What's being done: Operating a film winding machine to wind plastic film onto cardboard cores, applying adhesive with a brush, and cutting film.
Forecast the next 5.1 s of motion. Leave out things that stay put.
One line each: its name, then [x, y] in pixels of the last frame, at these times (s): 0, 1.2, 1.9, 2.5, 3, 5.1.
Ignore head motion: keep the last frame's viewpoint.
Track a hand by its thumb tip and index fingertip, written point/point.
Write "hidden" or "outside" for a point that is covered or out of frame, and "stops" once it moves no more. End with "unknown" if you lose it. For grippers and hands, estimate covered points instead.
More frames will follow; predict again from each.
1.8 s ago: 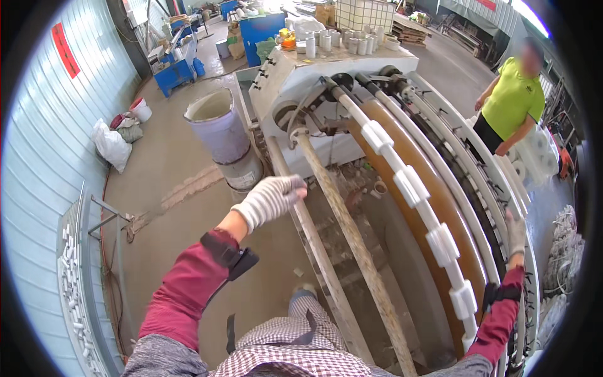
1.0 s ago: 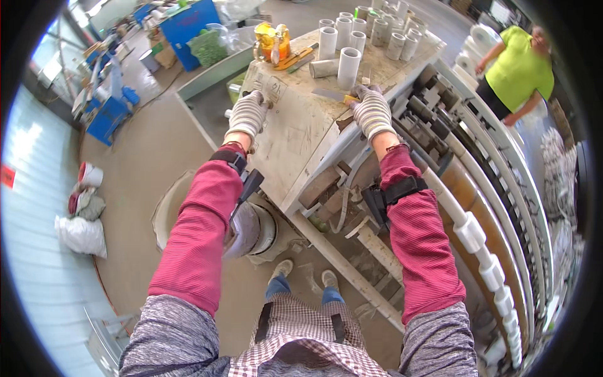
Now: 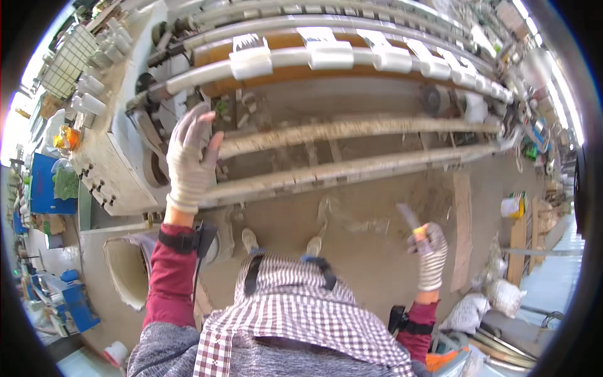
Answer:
yellow-handled knife: [413, 224] [419, 111] [236, 78] [370, 59] [445, 66] hidden
plastic film roll: [251, 63] [251, 63] [257, 110] [235, 120] [251, 93] [251, 93]
plastic film roll: [463, 77] [463, 77] [463, 77] [463, 77] [463, 77] [483, 99]
left hand: [212, 134]/[206, 114] [251, 127]/[253, 111] [261, 75]/[256, 75] [222, 92]/[221, 94] [441, 105]/[439, 88] [467, 107]/[468, 93]
right hand: [418, 232]/[421, 226] [426, 114]/[425, 110] [246, 75]/[232, 76] [389, 79]/[382, 82] [450, 66]/[443, 64] [518, 65]/[513, 59]

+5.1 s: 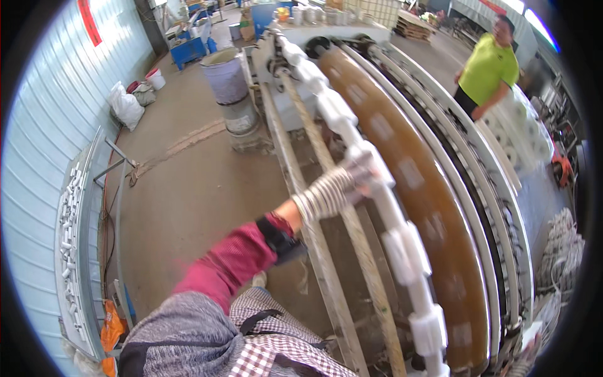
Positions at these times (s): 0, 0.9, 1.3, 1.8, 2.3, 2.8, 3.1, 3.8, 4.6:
long steel winding shaft: [388, 207] [388, 207] [388, 207] [388, 207] [388, 207] [340, 167] [291, 193] [281, 145] [256, 115]
plastic film roll: [294, 55] [294, 55] [294, 55] [294, 55] [294, 55] [278, 69] [245, 79] [240, 81] [236, 66]
plastic film roll: [306, 72] [306, 72] [306, 72] [306, 72] [306, 72] [287, 78] [254, 92] [253, 85] [242, 85]
plastic film roll: [318, 87] [318, 87] [318, 87] [318, 87] [318, 87] [298, 90] [268, 109] [273, 98] [254, 101]
plastic film roll: [336, 110] [336, 110] [336, 110] [336, 110] [336, 110] [314, 111] [285, 135] [299, 117] [268, 123]
plastic film roll: [369, 168] hidden hidden hidden [281, 29] [268, 43] [261, 64] [299, 84] [286, 152]
plastic film roll: [407, 253] [407, 253] [407, 253] [407, 253] [407, 253] [344, 149] hidden hidden [307, 185]
white spacer tube: [288, 44] [288, 44] [288, 44] [288, 44] [288, 44] [272, 61] [239, 68] [232, 69] [235, 62]
white spacer tube: [304, 63] [304, 63] [304, 63] [304, 63] [304, 63] [282, 73] [248, 81] [244, 74] [236, 73]
metal shaft collar: hidden hidden hidden hidden hidden [271, 57] [246, 37] hidden hidden
left hand: [363, 189]/[377, 173] [247, 42]/[247, 40] [268, 45]/[266, 43] [261, 52]/[260, 53] [259, 55]/[258, 54] [264, 60]/[274, 56] [243, 42]/[251, 37] [295, 21]/[301, 20] [228, 66]/[239, 64]
right hand: [523, 351]/[528, 341] [280, 76]/[280, 82] [276, 79]/[280, 92] [257, 62]/[261, 74] [258, 68]/[262, 74] [276, 57]/[279, 61] [243, 66]/[250, 74] [234, 71]/[241, 78] [235, 61]/[243, 70]

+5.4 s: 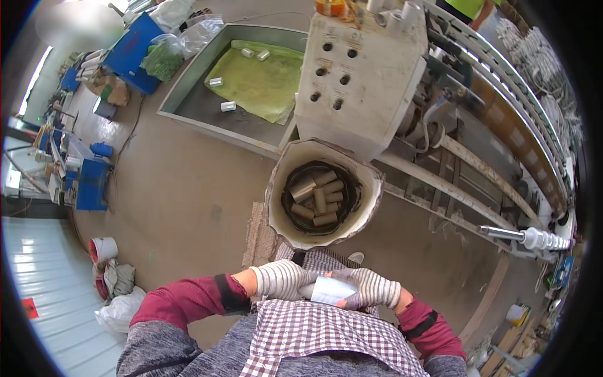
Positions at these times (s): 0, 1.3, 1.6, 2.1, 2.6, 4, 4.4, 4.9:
plastic film roll: [332, 290] [328, 296] [347, 274] [336, 204] hidden hidden hidden hidden
plastic film roll: [534, 238] [534, 238] [534, 238] [534, 238] [534, 238] [289, 210] hidden hidden
plastic film roll: [548, 241] [548, 241] [548, 241] [548, 241] [548, 241] [384, 182] [306, 207] [252, 104]
white spacer tube: hidden hidden [319, 235] [314, 164] hidden hidden hidden hidden
white spacer tube: [544, 239] [544, 239] [544, 239] [544, 239] [544, 239] [329, 191] [268, 254] [242, 155]
white spacer tube: hidden hidden hidden hidden hidden [440, 185] [410, 157] [305, 79]
left hand: [306, 293]/[313, 280] [303, 298]/[310, 288] [304, 232]/[304, 201] [332, 212]/[323, 182] [407, 180]/[407, 160] [279, 238]/[268, 205] [290, 229]/[297, 211] [240, 122]/[262, 135]
right hand: [336, 308]/[328, 273] [328, 313]/[324, 281] [349, 295]/[347, 253] [356, 222]/[367, 199] [526, 269]/[519, 259] [416, 181]/[418, 175] [395, 153]/[391, 156] [291, 99]/[294, 100]

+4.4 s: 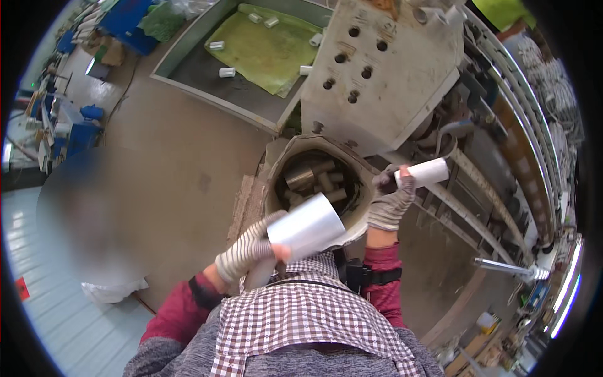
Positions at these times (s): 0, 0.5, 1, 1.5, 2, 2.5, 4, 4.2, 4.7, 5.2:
long steel winding shaft: [523, 271] [523, 271] [523, 271] [523, 264] [518, 265] [516, 267] [529, 263] [532, 265] [507, 247] [529, 270]
plastic film roll: [306, 228] [254, 96] hidden hidden hidden hidden hidden hidden hidden hidden
plastic film roll: [539, 273] [539, 273] [539, 273] [539, 273] [513, 264] [381, 264] hidden hidden hidden hidden
plastic film roll: [543, 273] [543, 273] [543, 273] [543, 273] [529, 266] [463, 253] hidden hidden hidden hidden
plastic film roll: [544, 270] [544, 270] [544, 270] [544, 270] [544, 270] [544, 270] [544, 270] [544, 270] [544, 270] [505, 249]
plastic film roll: hidden hidden hidden [545, 269] [545, 269] [545, 269] [545, 269] [545, 269] [545, 269] [524, 259]
white spacer tube: [261, 271] [242, 164] hidden hidden hidden hidden hidden hidden hidden hidden
white spacer tube: [422, 174] [321, 68] hidden hidden hidden hidden hidden hidden hidden hidden
white spacer tube: hidden hidden hidden [526, 263] [503, 262] [384, 240] hidden hidden hidden hidden
white spacer tube: hidden hidden hidden hidden [536, 267] [483, 256] hidden hidden hidden hidden
white spacer tube: hidden hidden hidden hidden hidden hidden hidden hidden [527, 256] [509, 249]
left hand: [287, 249]/[293, 218] [237, 114]/[261, 127] [307, 190]/[318, 167] [455, 258]/[459, 240] [478, 277]/[485, 237] [379, 280]/[365, 234] [494, 249]/[498, 240] [505, 256]/[507, 248] [503, 257]/[506, 247] [513, 273]/[523, 271]
right hand: [407, 168]/[402, 167] [302, 91]/[304, 90] [464, 247]/[458, 237] [537, 282]/[531, 278] [536, 269]/[534, 260] [482, 254]/[478, 240] [521, 299]/[520, 295] [528, 298]/[527, 293] [547, 270]/[542, 267] [541, 273]/[538, 261]

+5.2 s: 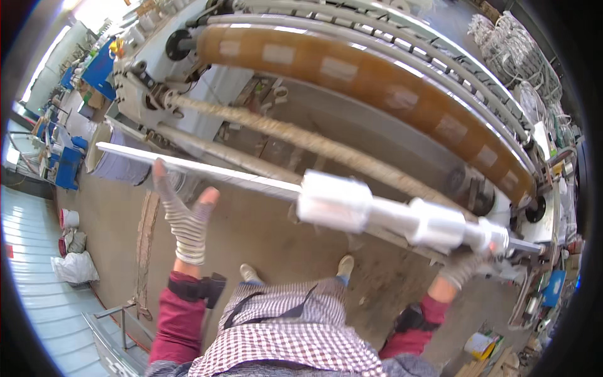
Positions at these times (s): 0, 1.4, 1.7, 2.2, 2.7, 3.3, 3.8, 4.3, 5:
long steel winding shaft: [287, 191] [106, 136] [106, 136] [106, 136] [131, 151] [159, 156] stops
plastic film roll: [334, 201] [82, 146] hidden hidden hidden hidden hidden hidden hidden
plastic film roll: [435, 225] [99, 150] [92, 146] [92, 128] hidden hidden hidden hidden hidden
plastic film roll: [490, 238] [110, 125] [110, 125] [110, 125] [273, 199] [59, 115] hidden hidden hidden
white spacer tube: [389, 214] [141, 133] [139, 150] hidden hidden hidden hidden hidden hidden
left hand: [213, 192]/[175, 161] [82, 146]/[85, 145] [85, 144]/[96, 144] [92, 128]/[97, 126] [95, 138]/[121, 139] [84, 149]/[103, 141] [88, 118]/[99, 115] [67, 242]/[77, 246] [75, 291]/[80, 292]
right hand: [498, 245]/[485, 222] [102, 128]/[108, 127] [103, 148]/[110, 144] [109, 155]/[116, 155] [311, 228]/[330, 209] [86, 144]/[104, 138] [77, 177]/[85, 175] [72, 281]/[78, 284] [92, 313]/[91, 317]

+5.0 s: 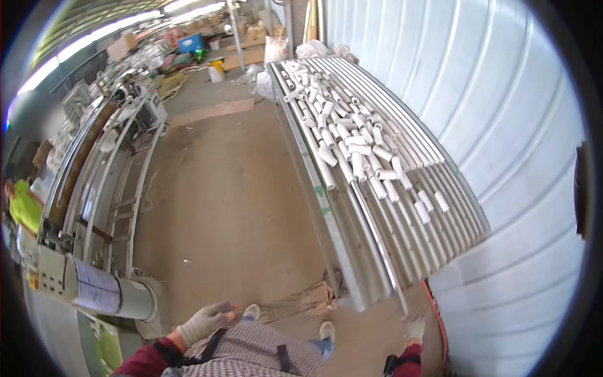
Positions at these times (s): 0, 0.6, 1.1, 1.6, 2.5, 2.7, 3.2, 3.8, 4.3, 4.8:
long thin metal rod: [369, 217] [368, 159] [203, 168] [239, 199] [156, 235] [121, 211] [87, 284] [93, 340] [77, 326] [77, 362]
row of white cardboard cores: hidden [339, 102] [191, 105] [235, 121] [115, 184] [94, 202] [52, 273] [64, 328] [59, 310] [54, 282]
left hand: [230, 315]/[234, 309] [297, 313]/[299, 306] [167, 252]/[185, 250] [197, 279]/[198, 278] [185, 350]/[184, 351] [164, 351]/[160, 351] outside unknown
right hand: [406, 319]/[417, 312] [435, 254]/[421, 239] [184, 281]/[185, 287] [252, 126]/[247, 132] [114, 155]/[108, 168] [75, 143]/[72, 148] [51, 271]/[53, 279] [68, 341]/[71, 345] [59, 316]/[64, 322] unknown

